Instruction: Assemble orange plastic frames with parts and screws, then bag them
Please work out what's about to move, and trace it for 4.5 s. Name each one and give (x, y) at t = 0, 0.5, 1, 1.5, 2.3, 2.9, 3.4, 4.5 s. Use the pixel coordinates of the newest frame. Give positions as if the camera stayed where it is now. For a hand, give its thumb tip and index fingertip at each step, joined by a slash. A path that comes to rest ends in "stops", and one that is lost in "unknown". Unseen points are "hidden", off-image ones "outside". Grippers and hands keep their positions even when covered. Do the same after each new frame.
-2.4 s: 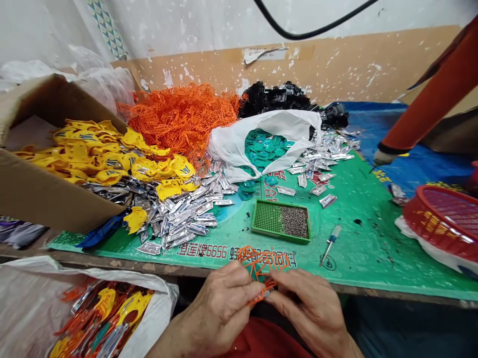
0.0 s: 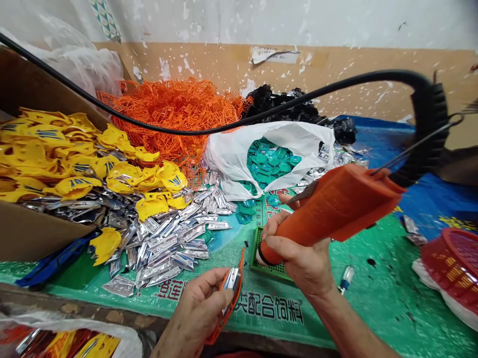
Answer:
orange plastic frame assembly: (231, 296) (229, 297) (230, 298) (232, 305) (234, 306) (237, 306) (232, 318) (218, 299)
orange electric screwdriver: (329, 211) (326, 215) (354, 211) hidden hidden hidden hidden (322, 213)
left hand: (240, 289)/(243, 275) (240, 290)/(243, 274) (242, 293)/(247, 279) (245, 300)/(248, 287) (245, 304)/(253, 286) (248, 308)/(258, 293) (246, 314)/(255, 300) (227, 289)/(231, 274)
right hand: (266, 235)/(275, 240) (265, 238)/(274, 245) (278, 234)/(285, 223) (300, 265)/(329, 212) (272, 274)/(294, 212) (266, 289)/(291, 218) (265, 290)/(290, 221) (259, 221)/(268, 203)

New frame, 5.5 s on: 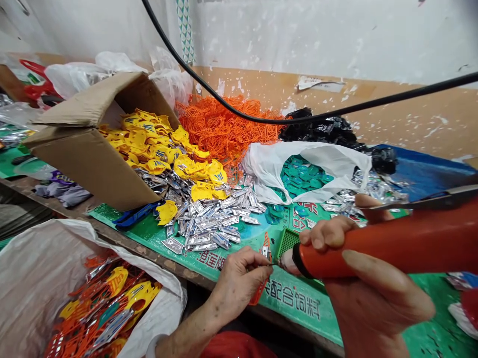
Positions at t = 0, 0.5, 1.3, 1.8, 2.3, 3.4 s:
orange electric screwdriver: (396, 242) (405, 249) (397, 254) (384, 254) (397, 249) (397, 249)
left hand: (271, 269)/(275, 274) (270, 273)/(277, 278) (275, 277)/(273, 258) (265, 262)/(266, 261) (271, 261)/(273, 262) (271, 263)/(274, 264)
right hand: (351, 247)/(368, 219) (339, 256)/(362, 211) (341, 257)/(364, 211) (330, 257)/(352, 216) (324, 257)/(343, 214) (305, 253)/(324, 209)

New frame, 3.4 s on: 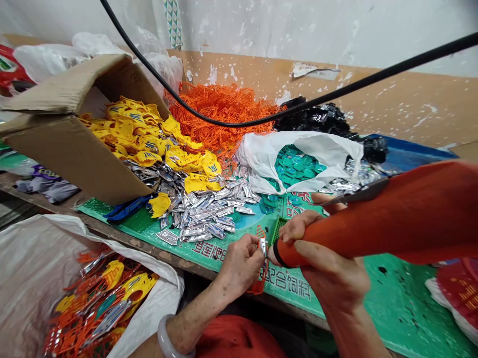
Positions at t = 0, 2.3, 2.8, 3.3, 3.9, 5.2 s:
orange plastic frame assembly: (261, 261) (245, 270) (223, 277) (217, 266) (242, 263) (248, 268)
orange electric screwdriver: (381, 225) hidden (473, 175) stops
silver plastic plate: hidden hidden hidden (241, 208) (252, 249) (255, 247)
left hand: (265, 250)/(267, 251) (232, 235)/(243, 256) (209, 242)/(222, 262) (204, 234)/(215, 254) (231, 246)/(224, 227) (244, 274)/(244, 248)

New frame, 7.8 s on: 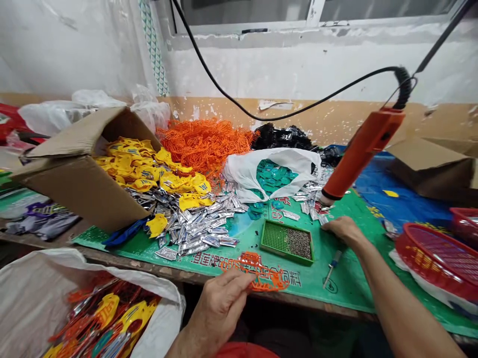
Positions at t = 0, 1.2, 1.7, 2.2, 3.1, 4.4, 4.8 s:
orange plastic frame assembly: (259, 273) (252, 267) (251, 265) (252, 265) (232, 278) (233, 269) (219, 260)
silver plastic plate: hidden (271, 258) (268, 259) (275, 255) (327, 230) stops
silver plastic plate: hidden hidden hidden hidden (224, 240) (237, 245) (236, 241)
left hand: (241, 288)/(259, 279) (249, 265)/(248, 261) (245, 263)/(244, 259) (243, 264)/(243, 260) (223, 276)/(228, 272) (220, 269)/(220, 265) (206, 261)/(206, 257)

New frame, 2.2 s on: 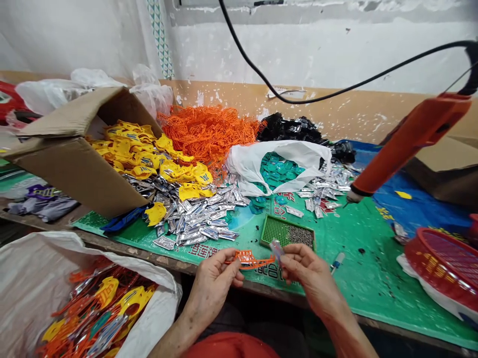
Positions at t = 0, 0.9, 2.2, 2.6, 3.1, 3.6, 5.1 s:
orange plastic frame assembly: (253, 262) (232, 273) (234, 264) (220, 254) (215, 243) (212, 240) hidden
silver plastic plate: (278, 253) (336, 230) stops
silver plastic plate: hidden (226, 232) (239, 240) (238, 235) (241, 234) (236, 235) hidden
left hand: (244, 260)/(244, 256) (223, 271)/(228, 267) (221, 264)/(220, 258) (206, 255)/(207, 249) (199, 247)/(197, 244) (188, 249)/(190, 244) unknown
right hand: (283, 255)/(287, 253) (233, 237)/(229, 236) (236, 240)/(242, 227) (236, 235)/(242, 227) (235, 236)/(242, 229) (232, 235)/(237, 232) (302, 228)/(296, 229)

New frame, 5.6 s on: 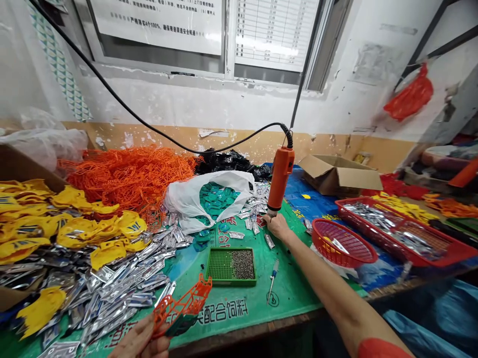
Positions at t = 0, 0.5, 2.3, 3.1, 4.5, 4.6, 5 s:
orange plastic frame assembly: hidden (197, 304) (182, 312) (150, 321) (163, 304) stops
silver plastic plate: hidden (285, 250) (275, 243) (272, 246) stops
silver plastic plate: hidden hidden hidden (171, 252) (172, 303) (172, 304) (180, 302)
right hand: (260, 219)/(262, 214) (282, 247)/(282, 241) (277, 233)/(280, 232) (169, 260)/(171, 253) (165, 311)/(174, 305) (164, 314)/(172, 304) (171, 310)/(180, 303)

